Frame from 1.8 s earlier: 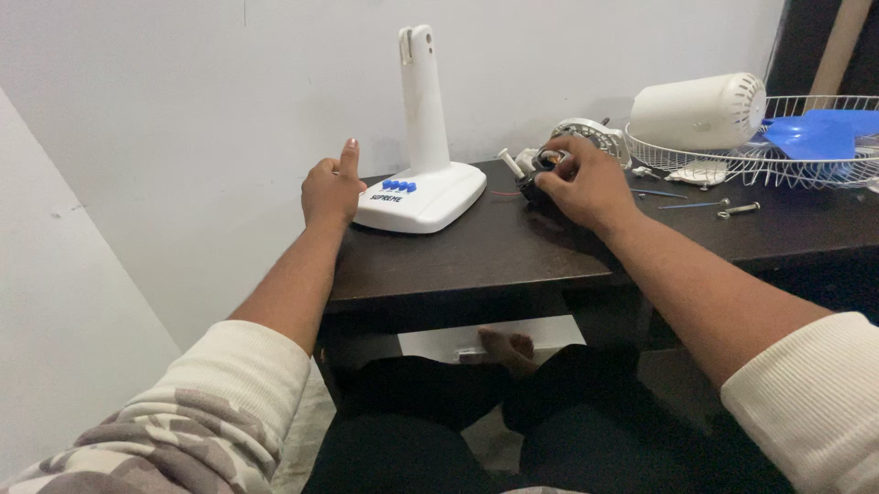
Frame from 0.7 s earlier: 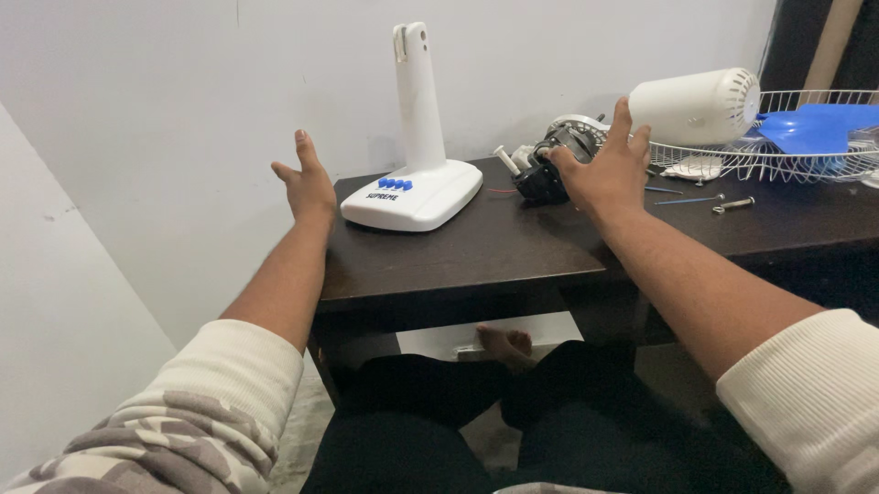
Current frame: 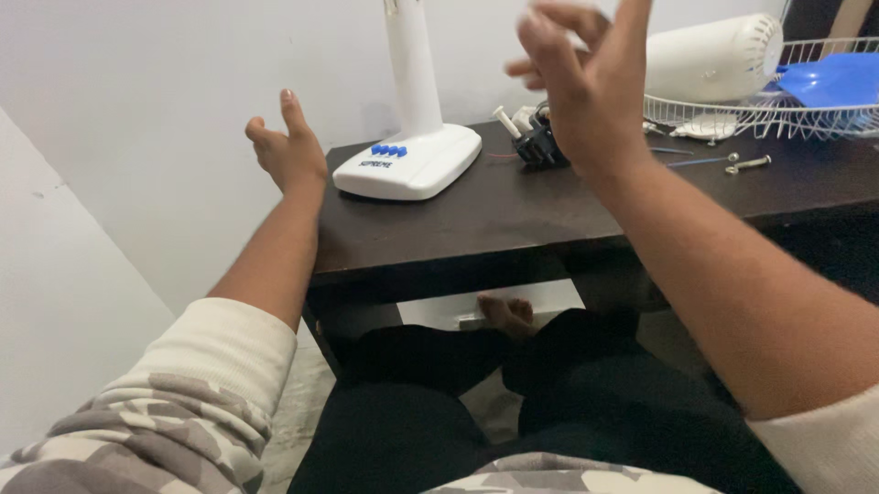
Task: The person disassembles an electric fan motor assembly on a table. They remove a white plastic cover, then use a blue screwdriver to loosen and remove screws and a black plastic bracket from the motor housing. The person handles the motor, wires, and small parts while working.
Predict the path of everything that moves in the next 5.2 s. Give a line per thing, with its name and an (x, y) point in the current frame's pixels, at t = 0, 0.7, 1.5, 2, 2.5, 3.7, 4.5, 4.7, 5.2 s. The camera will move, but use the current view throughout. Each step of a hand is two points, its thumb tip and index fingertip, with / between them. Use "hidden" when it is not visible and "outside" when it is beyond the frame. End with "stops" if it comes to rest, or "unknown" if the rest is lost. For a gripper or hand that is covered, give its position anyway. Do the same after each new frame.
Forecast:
fan motor assembly: (540, 139) (540, 139) (540, 139) (540, 139) (540, 139) (540, 139) (540, 139) (548, 113) (551, 115)
left hand: (287, 95)/(258, 122) (287, 95)/(267, 121) (293, 106)/(275, 130) (356, 121)/(327, 131) (377, 138)/(336, 136) (398, 152)/(384, 149) (397, 148)/(381, 143) (399, 153)/(378, 142) (399, 151)/(369, 137)
right hand: (528, 62)/outside (500, 104)/(539, 43) (501, 156)/(513, 109) (496, 168)/(501, 159) (504, 171)/(509, 177) (516, 175)/(505, 178) (555, 154)/(585, 120) (546, 160)/(584, 111) (549, 149)/(596, 81)

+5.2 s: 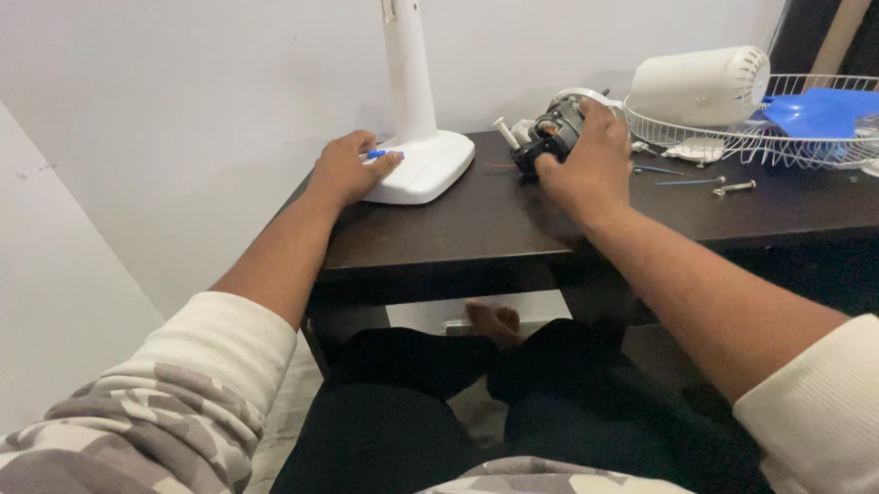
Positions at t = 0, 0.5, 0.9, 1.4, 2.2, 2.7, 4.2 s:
fan motor assembly: (555, 133) (540, 138) (545, 136) (546, 131) (496, 118) (505, 122) (516, 152)
round white plastic cover: (591, 103) (577, 96) (583, 99) (573, 94) (509, 68) (536, 72) (549, 117)
black plastic bracket with white knob: (511, 140) (510, 142) (517, 136) (512, 120) (449, 134) (458, 136) (480, 138)
left hand: (399, 158)/(370, 143) (392, 153)/(364, 129) (494, 137)/(472, 115) (531, 126)/(531, 163) (503, 120)/(495, 110) (513, 126)/(504, 116) (516, 125)/(519, 144)
right hand: (547, 164)/(593, 102) (518, 178)/(559, 97) (522, 172)/(571, 106) (513, 154)/(569, 99) (524, 147)/(536, 87) (569, 101)/(582, 66) (527, 122)/(543, 106)

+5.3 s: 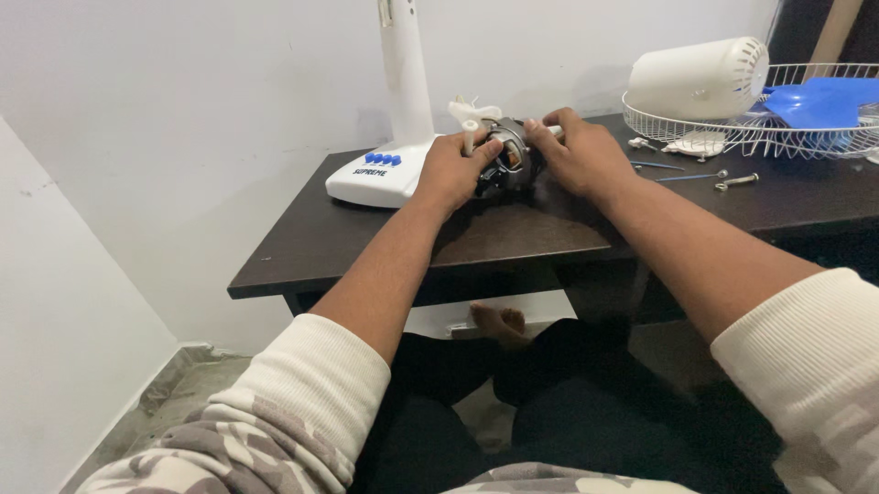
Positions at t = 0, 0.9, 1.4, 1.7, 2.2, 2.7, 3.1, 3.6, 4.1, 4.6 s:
round white plastic cover: (552, 132) (576, 151) stops
thin blue screwdriver: (658, 166) (658, 166) (630, 169) (618, 147) hidden hidden hidden (522, 187) (515, 192) hidden
black plastic bracket with white knob: (470, 139) (467, 142) (471, 142) (474, 139) (475, 146) (485, 153) (486, 158) (486, 146) (495, 152) (503, 156)
left hand: (499, 145)/(490, 135) (493, 151)/(486, 129) (492, 153)/(496, 126) (482, 158)/(487, 131) (479, 173)/(499, 120) (480, 177)/(498, 168) (484, 197)/(499, 163) (488, 183)/(492, 146) (483, 188)/(504, 150) (485, 195)/(509, 152)
right hand: (529, 127)/(552, 123) (662, 168)/(656, 162) (648, 167)/(672, 154) (634, 131)/(629, 140) (543, 153)/(536, 145) (518, 176)/(518, 171) (519, 180)/(522, 173) (523, 178)/(524, 173) (526, 174)/(527, 169) (523, 172)/(531, 170)

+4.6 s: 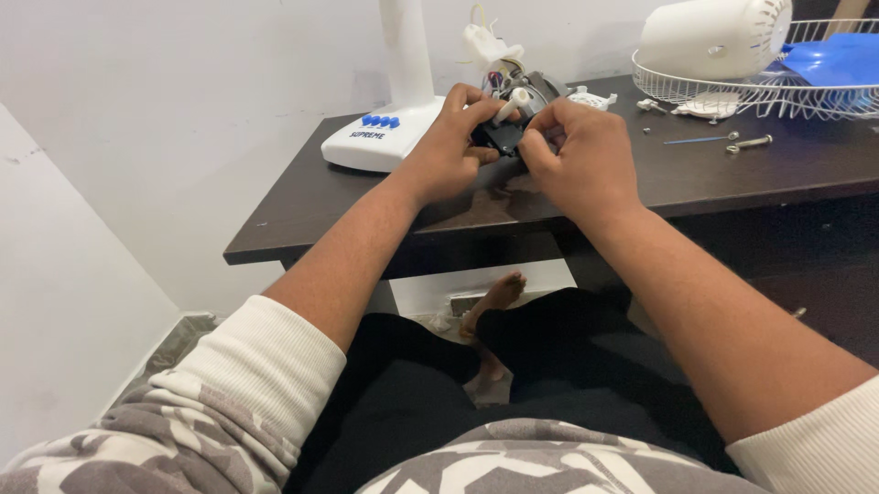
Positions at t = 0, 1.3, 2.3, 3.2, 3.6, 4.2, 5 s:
black plastic bracket with white knob: (507, 117) (527, 121) stops
left hand: (487, 160)/(513, 113) (510, 154)/(523, 114) (521, 150)/(516, 98) (521, 158)/(513, 101) (522, 161)/(514, 105) (518, 157)/(510, 104) (517, 154)/(515, 103)
right hand: (528, 134)/(536, 131) (550, 151)/(558, 163) (570, 130)/(561, 154) (560, 159)/(555, 145) (567, 157)/(564, 157) (562, 158)/(557, 148) (553, 169)/(553, 160)

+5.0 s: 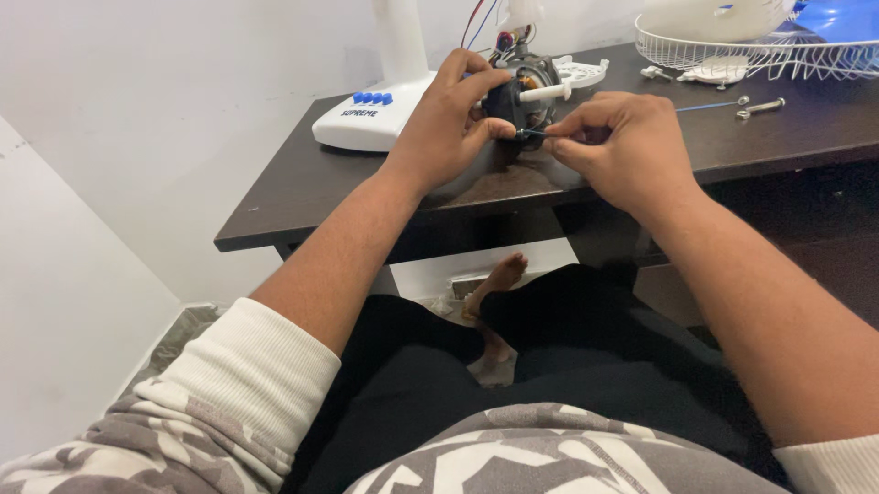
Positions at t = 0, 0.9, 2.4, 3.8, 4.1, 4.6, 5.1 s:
thin blue screwdriver: (537, 133) hidden hidden (545, 153) stops
right hand: (553, 144)/(552, 134) (524, 140)/(538, 137) (528, 134)/(538, 135) (528, 138)/(539, 140) stops

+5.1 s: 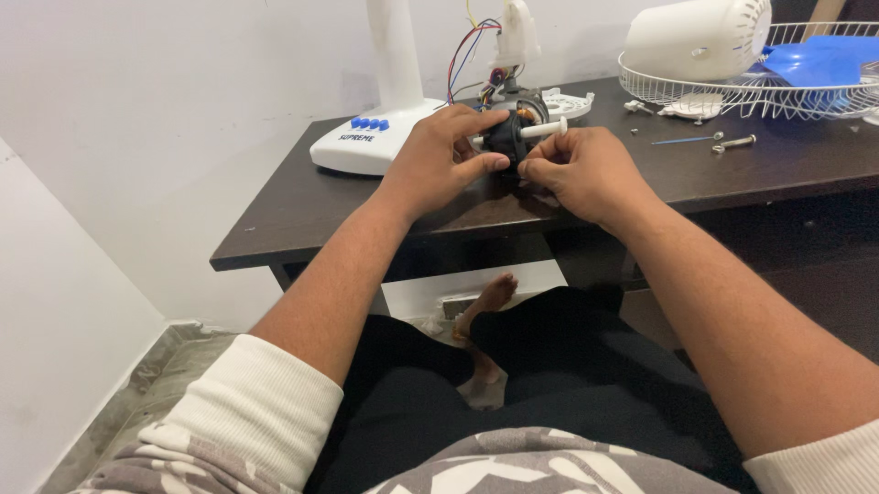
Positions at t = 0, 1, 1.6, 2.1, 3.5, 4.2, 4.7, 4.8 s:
fan motor assembly: (515, 121) (517, 123) (516, 125) (516, 122) (421, 39) (517, 42) (504, 112) (498, 124)
black plastic bracket with white knob: (530, 132) (530, 132) (531, 132) (529, 132) (437, 35) (546, 41) (557, 100) (606, 84)
small metal screw: hidden (529, 164) (587, 145) (643, 126) stops
left hand: (505, 166)/(506, 115) (505, 168)/(504, 116) (503, 166)/(504, 115) (503, 166)/(505, 113) (388, 113)/(376, 10) (495, 101)/(503, 12) (487, 155)/(492, 97) (484, 166)/(488, 112)
right hand: (526, 172)/(536, 178) (535, 165)/(542, 169) (635, 98)/(626, 97) (681, 105)/(690, 95) (744, 31)/(730, 21) (692, 38)/(704, 48) (612, 90)/(603, 91) (660, 88)/(657, 86)

